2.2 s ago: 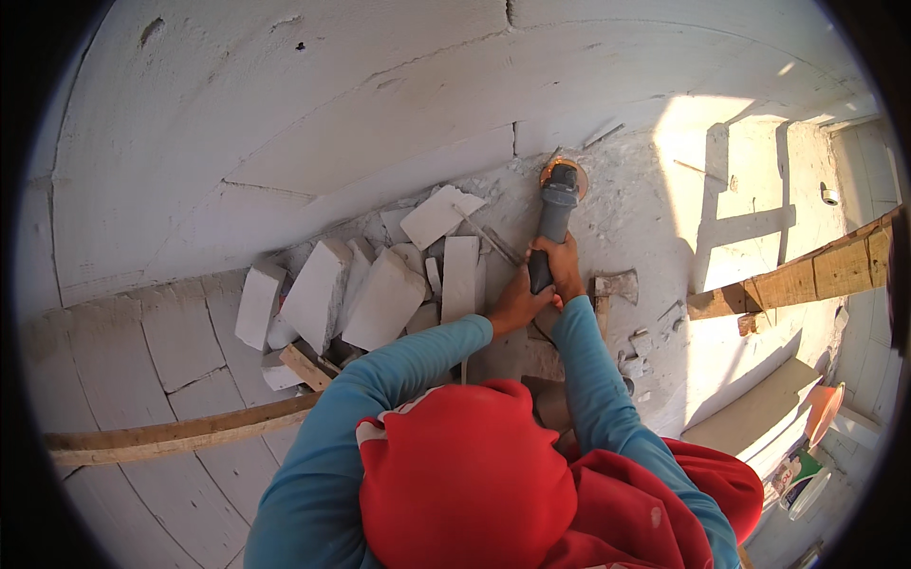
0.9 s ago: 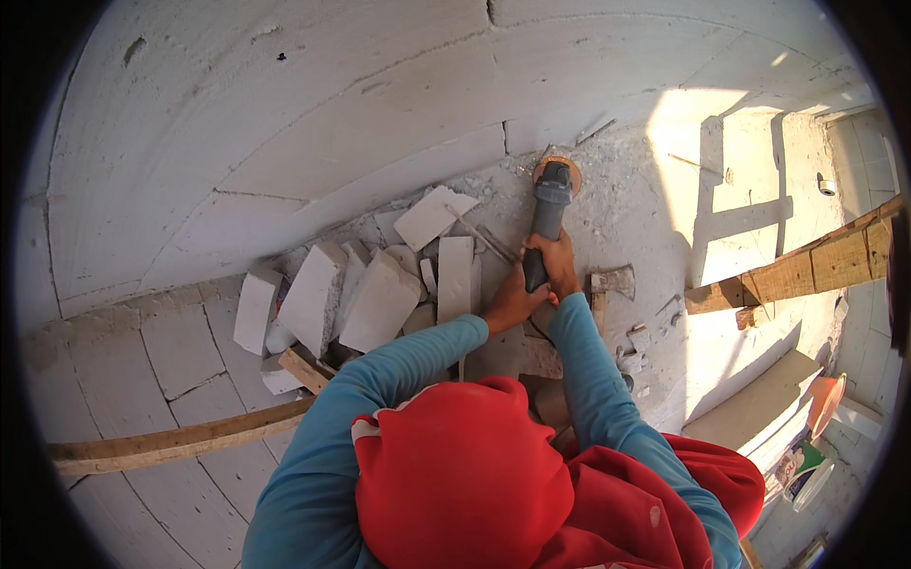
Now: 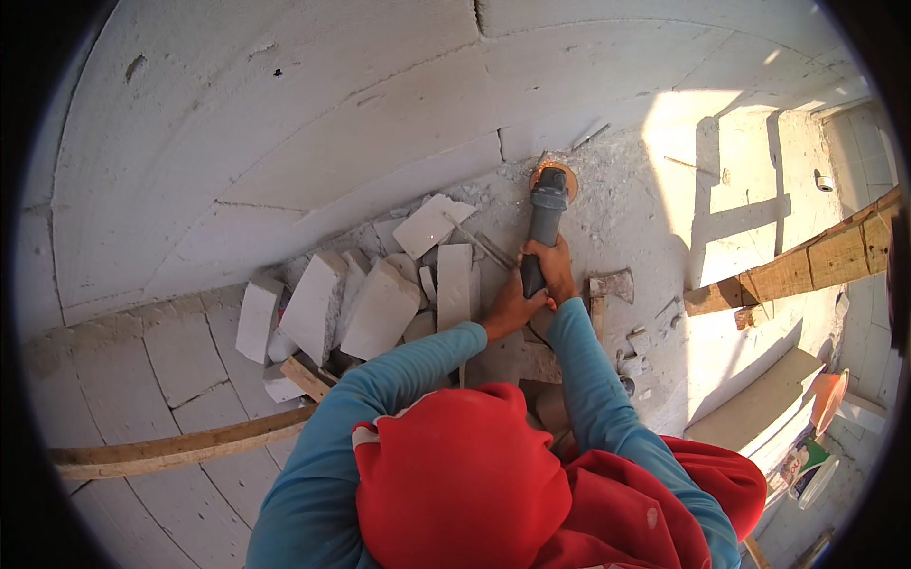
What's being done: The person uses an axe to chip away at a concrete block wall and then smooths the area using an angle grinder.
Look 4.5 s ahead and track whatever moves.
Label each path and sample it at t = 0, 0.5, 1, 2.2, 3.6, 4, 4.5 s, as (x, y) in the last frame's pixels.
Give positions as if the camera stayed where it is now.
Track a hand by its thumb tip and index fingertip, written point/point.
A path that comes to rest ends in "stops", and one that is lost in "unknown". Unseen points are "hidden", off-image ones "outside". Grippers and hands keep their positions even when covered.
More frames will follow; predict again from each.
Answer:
grey angle grinder: (545, 219) (545, 220) (593, 245) (615, 267) (697, 386) stops
left hand: (547, 292)/(522, 259) (547, 293)/(527, 264) (562, 330)/(555, 290) (567, 362)/(568, 336) (589, 146)/(584, 148) (584, 170)/(584, 167) (576, 160)/(583, 160)
right hand: (527, 245)/(531, 237) (527, 244)/(531, 238) (571, 262)/(574, 256) (605, 294)/(621, 280) (679, 388)/(699, 399) (677, 390)/(696, 401) (672, 400)/(687, 408)

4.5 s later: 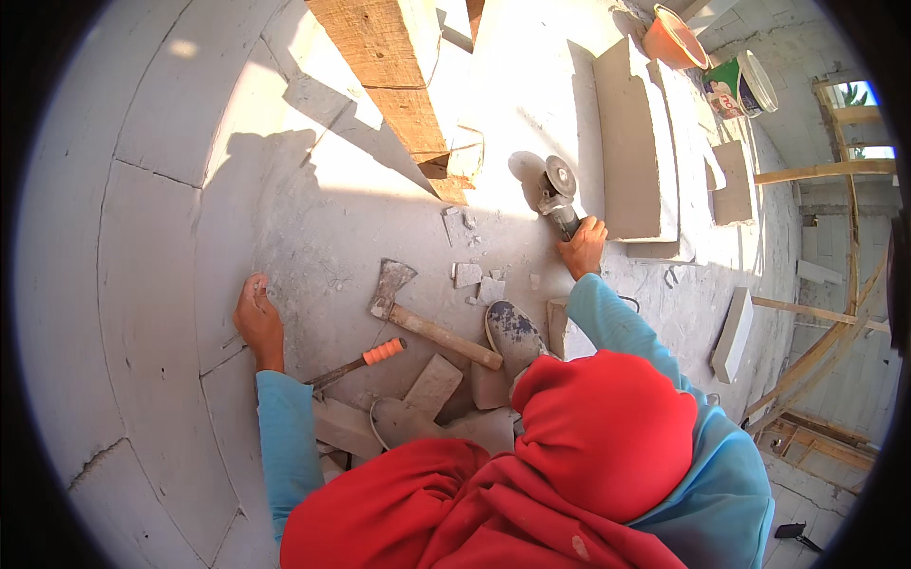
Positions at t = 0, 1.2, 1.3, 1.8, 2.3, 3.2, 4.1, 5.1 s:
thin metal rod: (291, 405) (291, 405) (291, 405) (291, 405) (291, 405) (291, 405) (291, 405) (320, 380)
left hand: (255, 287)/(259, 278) (273, 276)/(273, 270) (248, 244)/(250, 243) (339, 295)/(332, 285) (225, 317)/(249, 321) (288, 283)/(300, 308) (393, 292)/(382, 302) (309, 374)/(311, 380)

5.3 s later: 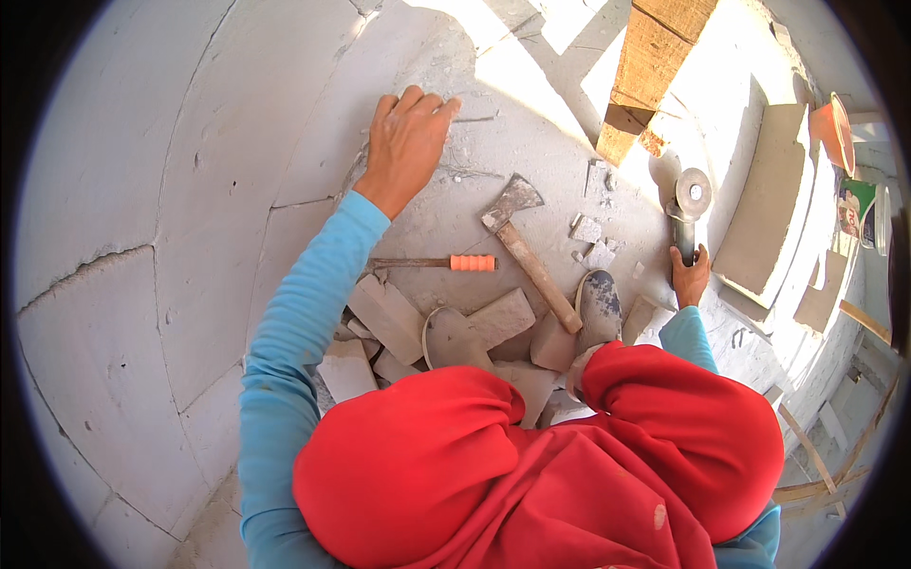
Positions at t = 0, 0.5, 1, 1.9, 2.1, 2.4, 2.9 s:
grey angle grinder: (685, 222) (681, 240) (681, 240) (681, 240) (681, 240) (681, 240) (664, 225)
axe with wooden handle: (524, 255) (518, 248) (542, 248) (788, 273) stops
chisel with orange grip: (433, 262) (438, 265) (428, 264) (721, 229) (747, 205) (737, 195) (737, 195)
thin metal rod: (455, 121) (504, 35) hidden hidden hidden hidden hidden
left hand: (442, 128)/(447, 117) (461, 253)/(449, 243) (446, 270)/(450, 256) (778, 283)/(783, 278) (804, 257)/(803, 259) (712, 281)/(719, 285) (637, 273)/(619, 256)
right hand: (677, 247)/(699, 244) (540, 305)/(556, 283) (556, 305)/(566, 282) (741, 379)/(743, 377) (646, 454)/(642, 450) (591, 478)/(584, 475) (667, 250)/(667, 243)

